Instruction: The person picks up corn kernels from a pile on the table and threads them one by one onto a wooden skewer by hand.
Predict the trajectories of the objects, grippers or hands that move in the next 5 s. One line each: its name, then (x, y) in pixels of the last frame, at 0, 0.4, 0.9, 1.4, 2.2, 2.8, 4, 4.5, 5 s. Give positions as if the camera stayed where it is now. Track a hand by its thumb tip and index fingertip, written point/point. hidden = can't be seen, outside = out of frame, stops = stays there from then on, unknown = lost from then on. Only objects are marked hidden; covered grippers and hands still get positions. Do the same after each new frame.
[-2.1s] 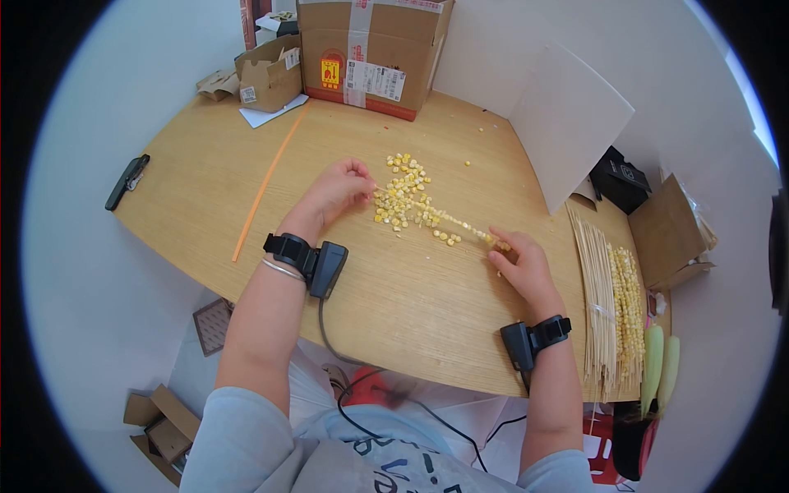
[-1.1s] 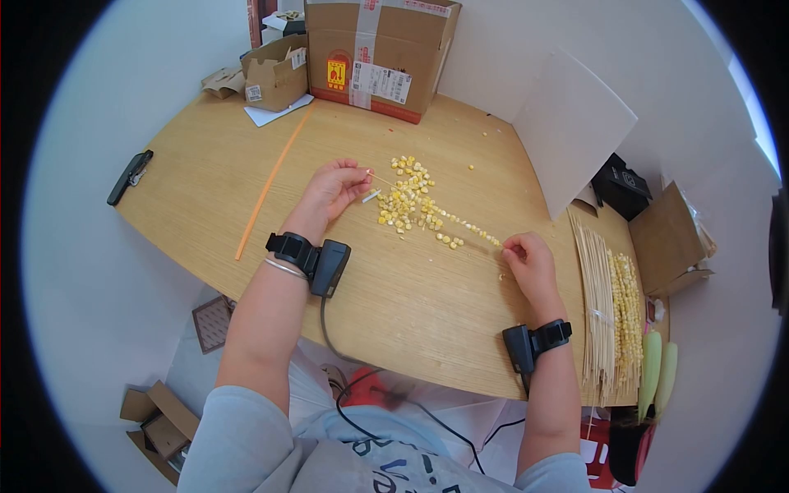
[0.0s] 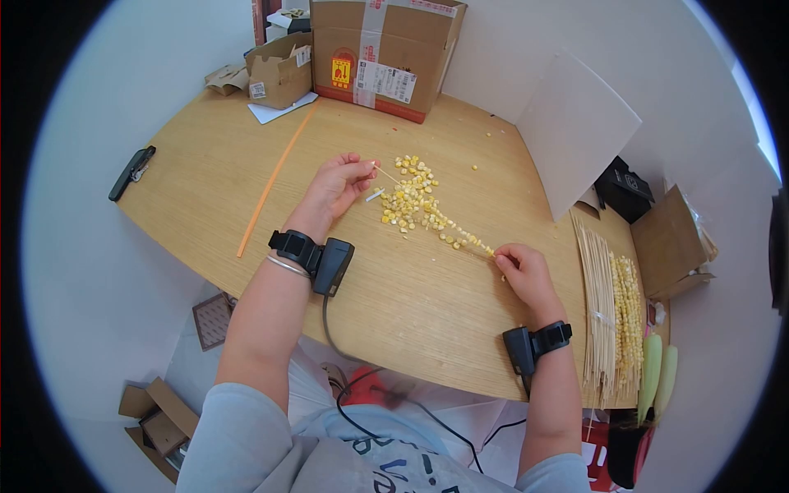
wooden skewer threaded with corn kernels: (438, 213) (437, 210) (438, 210) (440, 209) (438, 211) (436, 212) (436, 202) (449, 209) (484, 192)
pale yellow corn kernel: (372, 164) (375, 162) (377, 162) (380, 162) (376, 161) (376, 162) (398, 175) hidden hidden
left hand: (369, 165)/(359, 158) (371, 164)/(359, 155) (373, 166)/(364, 157) (371, 165)/(359, 155) (373, 165)/(359, 156) (369, 163)/(355, 155) (393, 174)/(381, 165) (381, 166)/(369, 159) (385, 197)/(389, 182)
right hand: (497, 260)/(499, 257) (495, 262)/(499, 259) (495, 260)/(498, 259) (495, 263)/(501, 261) (495, 260)/(501, 258) (493, 262)/(498, 261) (493, 255)/(496, 255) (512, 252)/(513, 244) (540, 240)/(539, 236)

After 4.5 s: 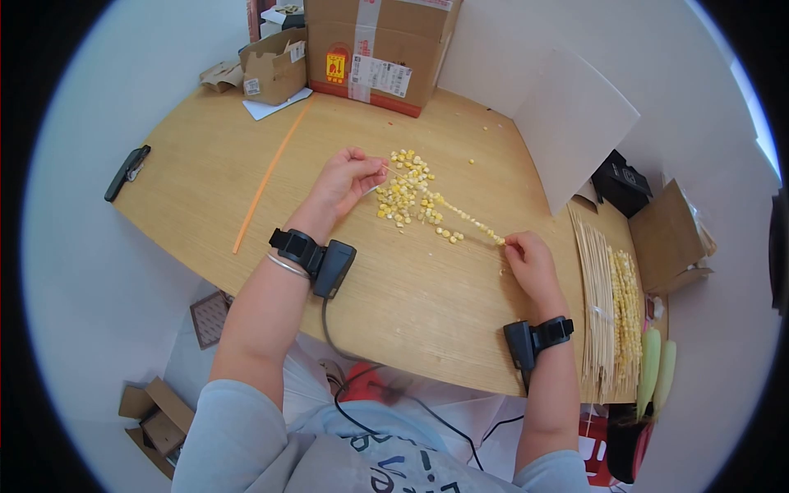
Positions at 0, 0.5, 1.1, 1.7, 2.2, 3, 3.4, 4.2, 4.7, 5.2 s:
wooden skewer threaded with corn kernels: (445, 203) (481, 186) (475, 191) (468, 195) (470, 194) (481, 190) (477, 191) (466, 199) (481, 189) (478, 190)
left hand: (376, 161)/(364, 153) (381, 191)/(384, 177) (381, 174)/(379, 166) (381, 178)/(377, 168) (365, 173)/(354, 146) (396, 203)/(401, 192) (388, 173)/(388, 167) (380, 170)/(379, 161) (388, 212)/(390, 205) (389, 182)/(389, 183)
right hand: (510, 246)/(510, 238) (537, 234)/(537, 230) stops

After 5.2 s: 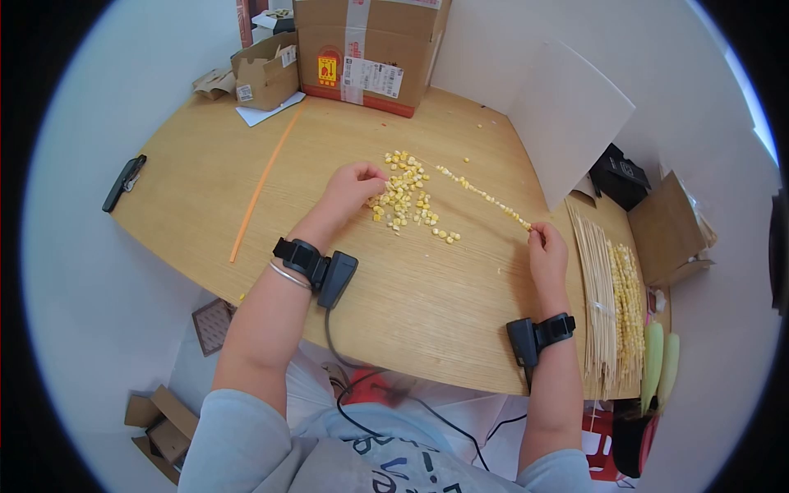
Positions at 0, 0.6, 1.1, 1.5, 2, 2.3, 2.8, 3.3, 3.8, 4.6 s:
wooden skewer threaded with corn kernels: (475, 189) (463, 195) (471, 190) (471, 192) (471, 192) (470, 192) (471, 192) (464, 197) (459, 200) (456, 201)
pale yellow corn kernel: (386, 182) (371, 175) hidden hidden hidden hidden hidden hidden hidden hidden
left hand: (384, 185)/(384, 185) (369, 172)/(373, 169) (371, 194)/(373, 189) (364, 205)/(368, 199) (372, 206)/(373, 201) (372, 208)/(373, 201) (378, 188)/(376, 181) (371, 172)/(373, 164) (374, 175)/(375, 165) (372, 172)/(359, 160)

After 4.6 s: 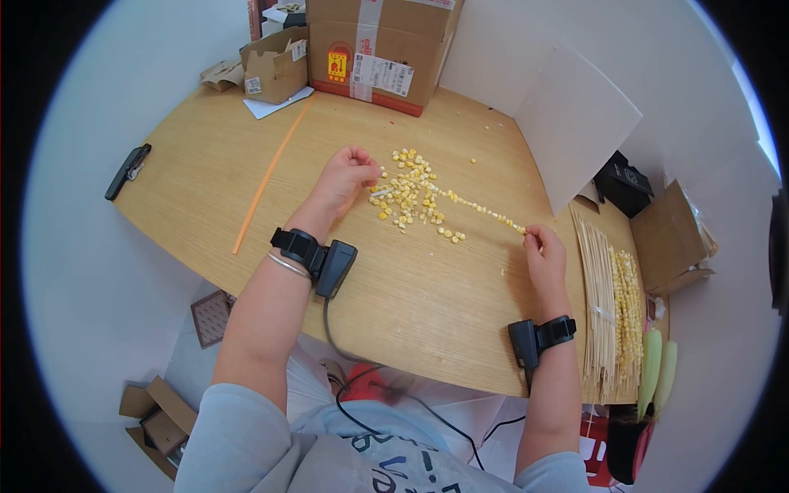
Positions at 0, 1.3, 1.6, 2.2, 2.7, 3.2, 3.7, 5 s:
wooden skewer threaded with corn kernels: (462, 201) (443, 191) (441, 191) (435, 195) (491, 155) (486, 171) (480, 174) (476, 175)
left hand: (380, 169)/(367, 157) (371, 157)/(355, 151) (371, 157)/(355, 151) (387, 165)/(377, 159) (394, 175)/(380, 164) (398, 195)/(407, 161) (391, 199)/(401, 180) (401, 200)/(412, 187)
right hand: (528, 235)/(528, 231) (511, 243)/(506, 240) (509, 243)/(507, 240) (498, 246)/(494, 247) (531, 230)/(528, 229) stops

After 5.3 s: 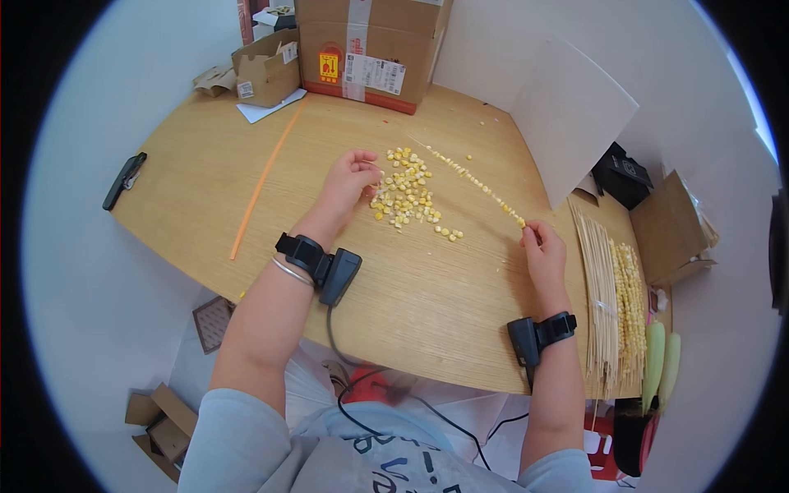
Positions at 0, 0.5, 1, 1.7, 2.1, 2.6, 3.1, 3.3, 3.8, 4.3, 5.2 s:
wooden skewer threaded with corn kernels: (470, 175) (449, 189) (444, 195) hidden hidden (444, 197) stops
left hand: (381, 174)/(378, 159) (366, 164)/(358, 155) (364, 164)/(355, 154) (364, 164)/(354, 156) (365, 166)/(354, 154) stops

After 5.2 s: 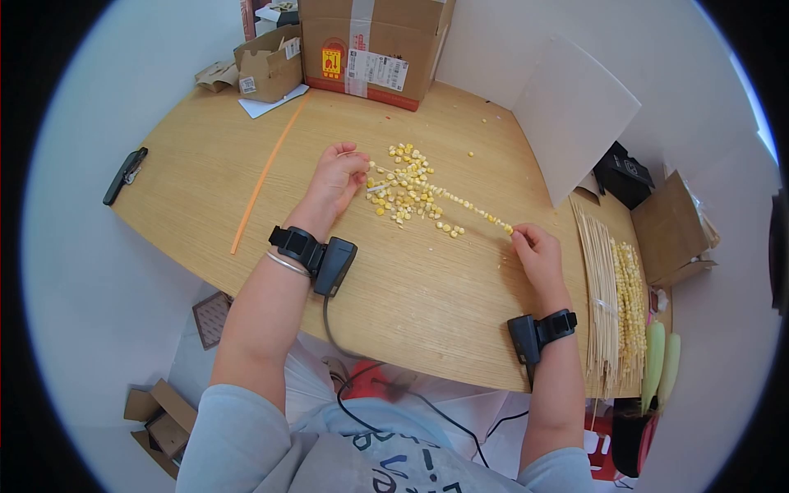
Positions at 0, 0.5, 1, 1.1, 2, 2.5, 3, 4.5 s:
wooden skewer threaded with corn kernels: (443, 192) (434, 194) (433, 195) (430, 192) (473, 171) (466, 175) stops
left hand: (366, 162)/(353, 144) (362, 157)/(348, 142) (364, 157)/(348, 143) (366, 159)/(352, 142) (386, 171)/(382, 159) (392, 183)/(398, 156) (397, 187)/(402, 155) (394, 195)/(410, 181)
right hand: (515, 234)/(514, 232) (504, 241)/(503, 240) (502, 242)/(500, 243) (500, 243)/(499, 243) (526, 227)/(522, 226) stops

